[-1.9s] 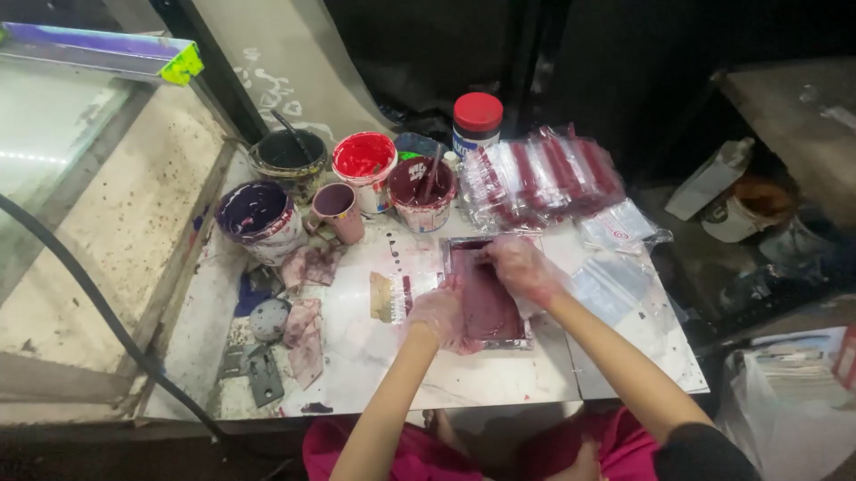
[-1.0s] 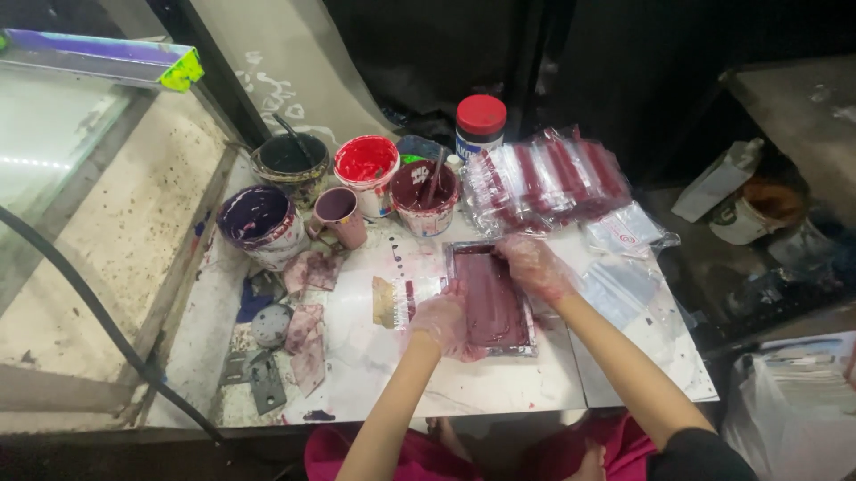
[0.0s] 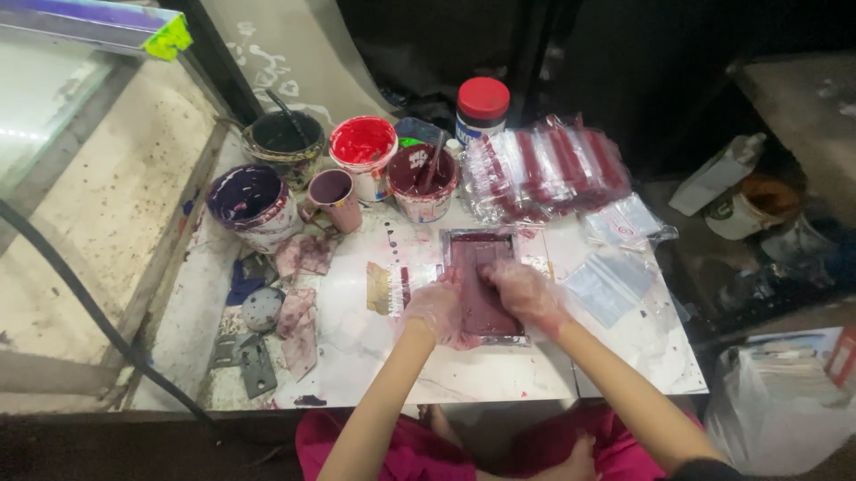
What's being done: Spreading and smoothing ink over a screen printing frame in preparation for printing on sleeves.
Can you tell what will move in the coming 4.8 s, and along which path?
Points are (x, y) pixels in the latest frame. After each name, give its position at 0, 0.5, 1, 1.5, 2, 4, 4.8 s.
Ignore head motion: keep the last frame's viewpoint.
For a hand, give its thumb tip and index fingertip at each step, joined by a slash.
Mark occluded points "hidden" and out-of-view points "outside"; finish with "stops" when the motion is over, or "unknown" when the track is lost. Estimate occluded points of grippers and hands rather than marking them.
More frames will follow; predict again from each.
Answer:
small orange ink-covered squeegee: (486, 273) (483, 251) (485, 327) (481, 258) (493, 287) (484, 272) (496, 295)
left hand: (462, 311)/(467, 283) (463, 317)/(470, 288) (464, 319)/(469, 282) (463, 319)/(467, 283) (466, 319)/(471, 286) (478, 337)/(465, 277) (467, 316)/(475, 273)
right hand: (486, 282)/(491, 287) (488, 255)/(489, 259) (498, 326)/(488, 321) (487, 257)/(477, 262) (496, 289)/(494, 296) (499, 261)/(509, 262) (505, 277)/(523, 281)

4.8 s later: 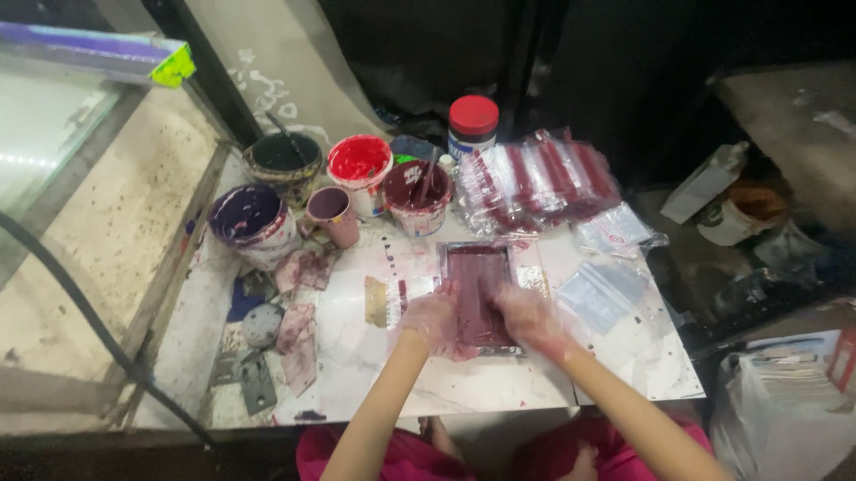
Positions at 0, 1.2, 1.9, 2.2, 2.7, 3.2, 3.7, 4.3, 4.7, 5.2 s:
small orange ink-covered squeegee: (492, 305) (482, 285) (484, 329) (475, 255) (491, 338) (490, 277) (488, 271) (487, 332) (539, 339) (539, 339)
left hand: (462, 325)/(469, 283) (463, 322)/(471, 283) (467, 330)/(468, 284) (464, 330)/(468, 284) (462, 327)/(469, 288) (470, 338)/(463, 286) (459, 314)/(469, 286) (464, 344)/(466, 290) (474, 359)/(458, 298) (458, 315)/(446, 334)
right hand: (500, 286)/(519, 290) (497, 266)/(510, 265) (495, 309)/(484, 312) (471, 255)/(469, 261) (503, 335)/(492, 333) (496, 278)/(492, 282) (487, 280)/(486, 284) (491, 327)/(484, 326) (506, 324)/(500, 311) (559, 287)/(539, 282)

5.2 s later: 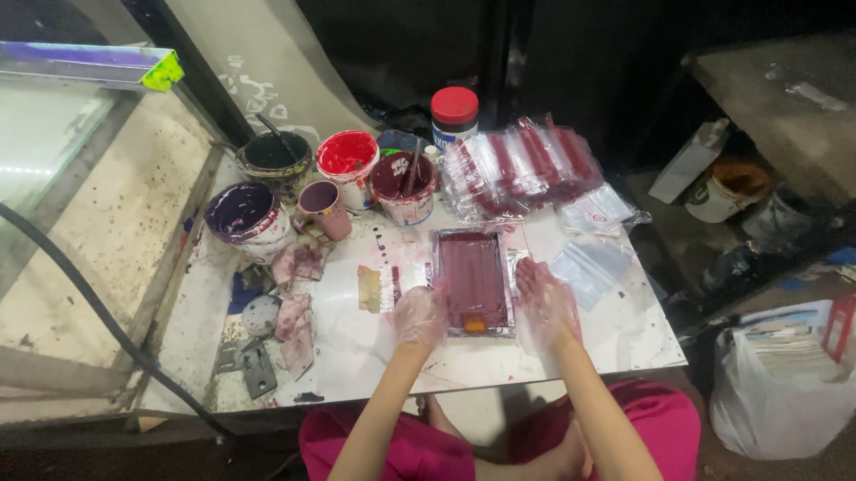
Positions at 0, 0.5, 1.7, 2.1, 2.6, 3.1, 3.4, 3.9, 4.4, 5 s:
small screen printing frame with maroon ink: (472, 282) (472, 282) (518, 273) stops
small orange ink-covered squeegee: (473, 322) (473, 322) (473, 322) (473, 322) (473, 322) (473, 322) (529, 323) (520, 314) (513, 311) (540, 296)
left hand: (448, 299)/(439, 318) (445, 304)/(437, 312) (480, 304)/(481, 301) (468, 310)/(478, 291) (475, 310)/(480, 290) (485, 302)/(480, 309) (505, 310)/(479, 310) (518, 334)/(485, 280) (497, 305)/(487, 293) (490, 307)/(485, 303)
right hand: (544, 267)/(526, 264) (541, 266)/(523, 265) (578, 281)/(556, 281) (571, 316)/(564, 301) (584, 360)/(577, 340) (595, 355)/(603, 349) (536, 347)/(539, 335) (511, 308)/(516, 315) (522, 311)/(510, 317) (549, 293)/(541, 300)

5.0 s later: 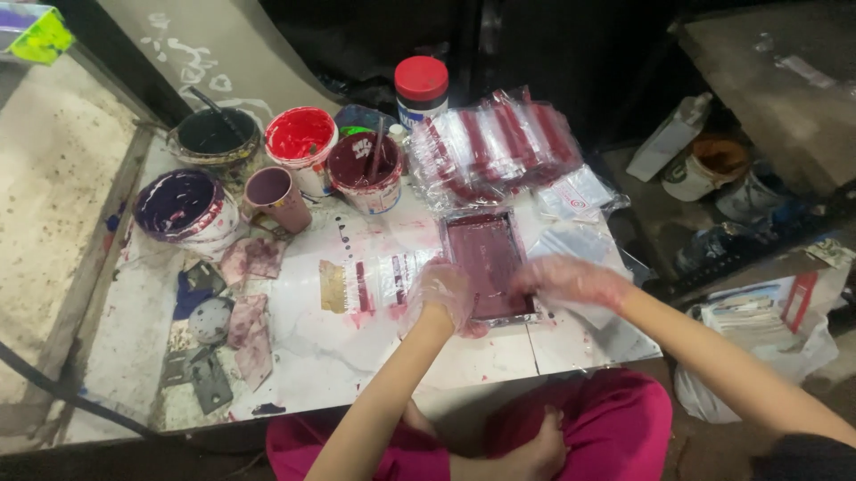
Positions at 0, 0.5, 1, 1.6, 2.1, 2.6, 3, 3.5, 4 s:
small orange ink-covered squeegee: (516, 286) (484, 232) (503, 290) (495, 310) (482, 264) (482, 238) (497, 308) (480, 243) (489, 259)
left hand: (462, 305)/(458, 299) (468, 303)/(464, 302) (467, 290)/(464, 289) (470, 287)/(464, 285) (467, 291)/(461, 288) (468, 289)/(462, 285) (470, 291)/(466, 286) (469, 294)/(464, 290) (464, 299)/(466, 289)
right hand: (525, 285)/(517, 293) (487, 236)/(476, 237) (508, 283)/(496, 283) (507, 309)/(494, 301) (496, 263)/(477, 267) (490, 241)/(483, 235) (515, 308)/(499, 302) (488, 243)/(478, 238) (499, 257)/(488, 253)

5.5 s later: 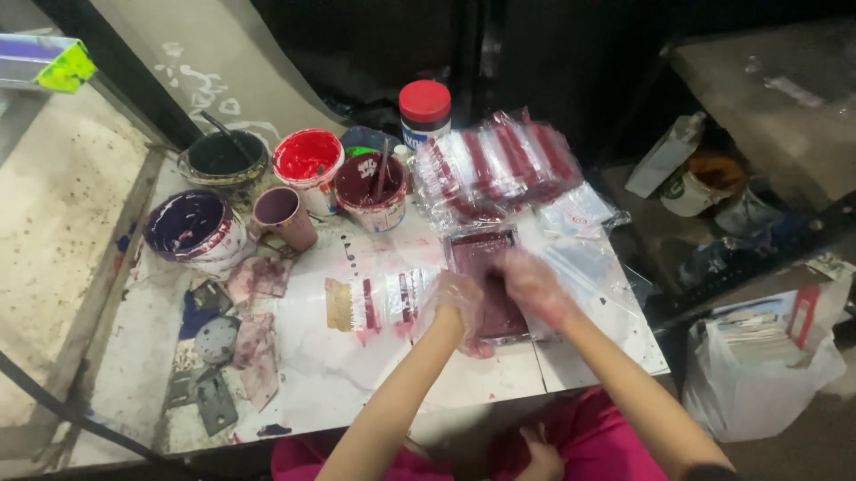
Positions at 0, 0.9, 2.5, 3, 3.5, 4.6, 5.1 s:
small orange ink-covered squeegee: (495, 271) (480, 248) (490, 276) (484, 249) (500, 327) (487, 240) (503, 323)
left hand: (479, 321)/(470, 307) (485, 342)/(463, 309) (481, 356)/(460, 308) (481, 343)/(464, 306) (480, 332)/(466, 309) (476, 313)/(468, 307) (473, 326)/(468, 312)
right hand: (503, 268)/(494, 267) (485, 248)/(481, 253) (499, 278)/(488, 273) (486, 256)/(482, 258) (512, 325)/(500, 319) (493, 240)/(492, 243) (522, 322)/(500, 317)

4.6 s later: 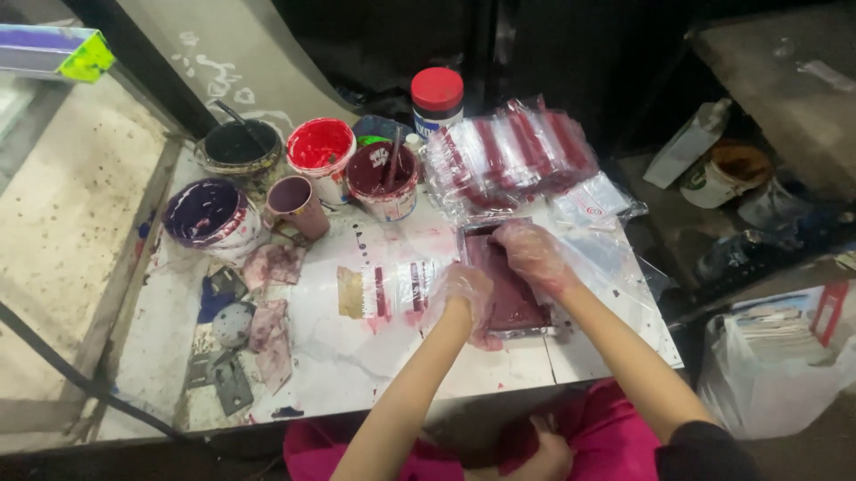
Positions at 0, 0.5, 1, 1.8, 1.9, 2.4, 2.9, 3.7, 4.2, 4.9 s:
small orange ink-covered squeegee: (496, 239) (512, 322) (503, 278) (500, 281) (508, 312) (501, 311) (527, 268) (506, 282) (502, 312) (506, 305)
left hand: (483, 312)/(475, 307) (480, 325)/(476, 312) (472, 305)/(474, 304) (482, 281)/(473, 301) (483, 283)/(475, 302) (478, 287)/(472, 301) (480, 288)/(475, 296) (484, 291)/(482, 291) (484, 302)/(484, 297) (487, 306)/(487, 296)
right hand: (503, 239)/(502, 242) (531, 322)/(508, 317) (513, 278)/(500, 276) (508, 282)/(497, 283) (520, 308)/(502, 301) (507, 318)/(501, 325) (531, 275)/(521, 282) (509, 284)/(500, 282) (511, 314)/(499, 305) (515, 305)/(504, 305)

